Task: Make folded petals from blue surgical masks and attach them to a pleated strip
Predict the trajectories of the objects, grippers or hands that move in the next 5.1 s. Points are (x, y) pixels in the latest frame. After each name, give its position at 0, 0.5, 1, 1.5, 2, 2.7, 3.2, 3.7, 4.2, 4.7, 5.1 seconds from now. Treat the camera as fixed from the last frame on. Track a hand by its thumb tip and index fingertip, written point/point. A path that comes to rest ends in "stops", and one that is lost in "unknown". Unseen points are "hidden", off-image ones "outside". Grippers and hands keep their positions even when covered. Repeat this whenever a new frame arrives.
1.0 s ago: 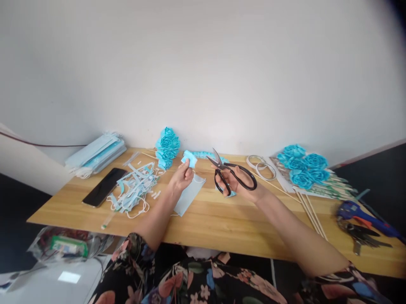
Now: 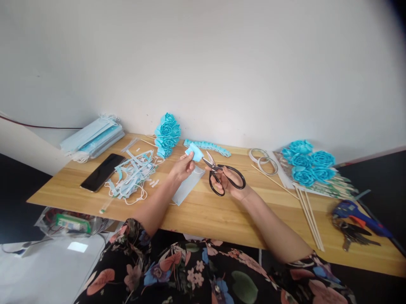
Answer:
small folded blue mask piece: (194, 152) (200, 156) (199, 156) (199, 156) (198, 155) (197, 156) (200, 158) (202, 159) (201, 158) stops
left hand: (196, 150)/(192, 159) (202, 154)/(198, 163) (202, 155)/(200, 160) (202, 154)/(200, 159) (201, 156)/(198, 159) (203, 157)/(199, 161) (205, 160)/(203, 164) (207, 160)/(203, 164) (205, 158)/(201, 162) (203, 157)/(201, 163) (202, 156)/(200, 163)

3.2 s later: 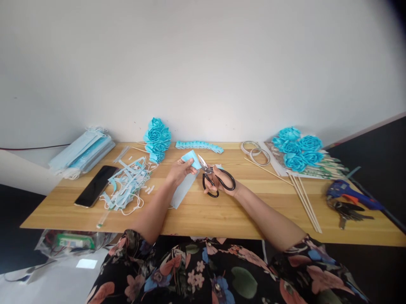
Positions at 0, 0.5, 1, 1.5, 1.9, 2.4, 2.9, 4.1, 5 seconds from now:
small folded blue mask piece: (192, 159) (193, 159) (192, 159) (191, 159) (190, 160) (191, 159) (194, 162) (194, 163) (199, 169)
left hand: (196, 160)/(195, 164) (198, 159)/(196, 164) (196, 158)/(194, 163) (194, 157)/(193, 164) (193, 156)/(192, 163) (193, 157)/(193, 163) (196, 160)/(196, 167) (197, 161)/(195, 167) (204, 167)/(200, 168)
right hand: (214, 165)/(197, 169) (213, 165)/(198, 167) (212, 165)/(199, 164) (218, 164)/(198, 168) (216, 165)/(197, 169) (215, 165)/(196, 168) (215, 165)/(197, 169) (217, 162)/(202, 161) (205, 175)/(204, 161)

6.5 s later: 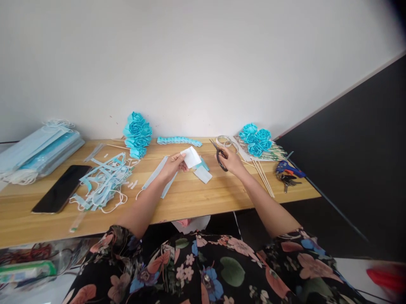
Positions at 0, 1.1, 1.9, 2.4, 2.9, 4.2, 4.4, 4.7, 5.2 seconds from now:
black-handled scissors: (220, 154) (230, 163) stops
small folded blue mask piece: (192, 157) (200, 160) (196, 165) (201, 166) stops
whole blue surgical mask with ear loops: (160, 176) (160, 176) (166, 175) (186, 168) (196, 161) (216, 145) (197, 153) (193, 155) (200, 156)
left hand: (187, 155)/(190, 161) (190, 165)/(194, 162) (163, 162)/(159, 165) (180, 161)/(177, 163) (193, 157)/(191, 155) (177, 149)/(183, 156) (176, 149)/(187, 155) (184, 154)/(183, 160) (190, 164)/(189, 167)
right hand: (216, 156)/(216, 150) (206, 160)/(201, 152) (197, 176)/(194, 172) (191, 169)/(192, 148) (199, 137)/(197, 129) (201, 147)/(200, 153) (197, 148)/(198, 155) (195, 151)/(194, 155) (202, 144)/(201, 145)

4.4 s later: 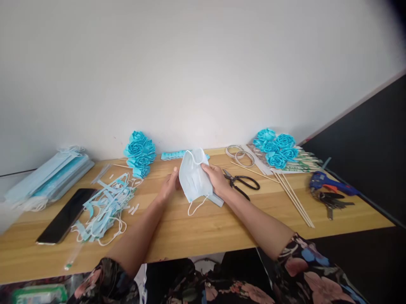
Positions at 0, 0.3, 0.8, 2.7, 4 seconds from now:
whole blue surgical mask with ear loops: (195, 175) (192, 177) (201, 178) (185, 168) (173, 167)
left hand: (177, 167)/(191, 172) (186, 173)/(187, 178) (193, 184)/(194, 187) unknown
right hand: (201, 165)/(203, 172) (198, 168)/(198, 172) (206, 159)/(206, 160) (202, 164)/(207, 171) (193, 180)/(185, 171)

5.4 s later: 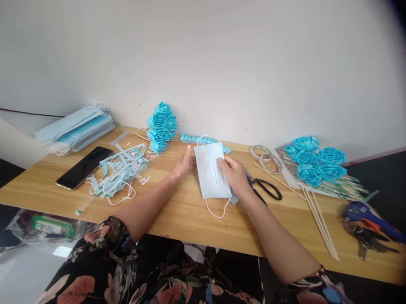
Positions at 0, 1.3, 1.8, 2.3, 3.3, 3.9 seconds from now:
whole blue surgical mask with ear loops: (212, 171) (227, 161) (207, 159) (208, 161) (213, 167) (216, 164)
left hand: (190, 143)/(208, 156) (212, 166)/(206, 178) (204, 156)/(202, 162) unknown
right hand: (219, 159)/(223, 169) (238, 149)/(235, 149) (220, 158)/(214, 161) (218, 159)/(216, 160) (218, 161)/(219, 165) (219, 156)/(222, 172)

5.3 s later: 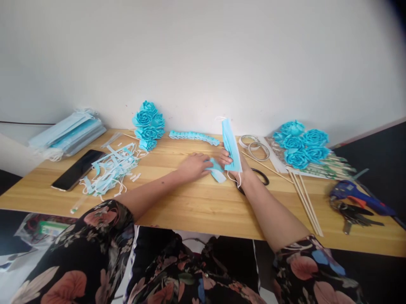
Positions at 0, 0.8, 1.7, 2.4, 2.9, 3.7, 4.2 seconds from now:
whole blue surgical mask with ear loops: (231, 145) (205, 164) (232, 148) (198, 151) (206, 140) (226, 139) (210, 149)
left hand: (211, 172)/(212, 168) (205, 169)/(205, 163) (202, 160)/(207, 160) (192, 145)/(187, 158) (199, 151)/(199, 149) (185, 142)/(187, 161) (186, 145)/(201, 149)
right hand: (225, 144)/(220, 145) (205, 157)/(209, 162) (217, 145)/(214, 153) (200, 157)/(200, 154) (208, 150)/(208, 153) (214, 145)/(216, 150) (206, 150)/(210, 156)

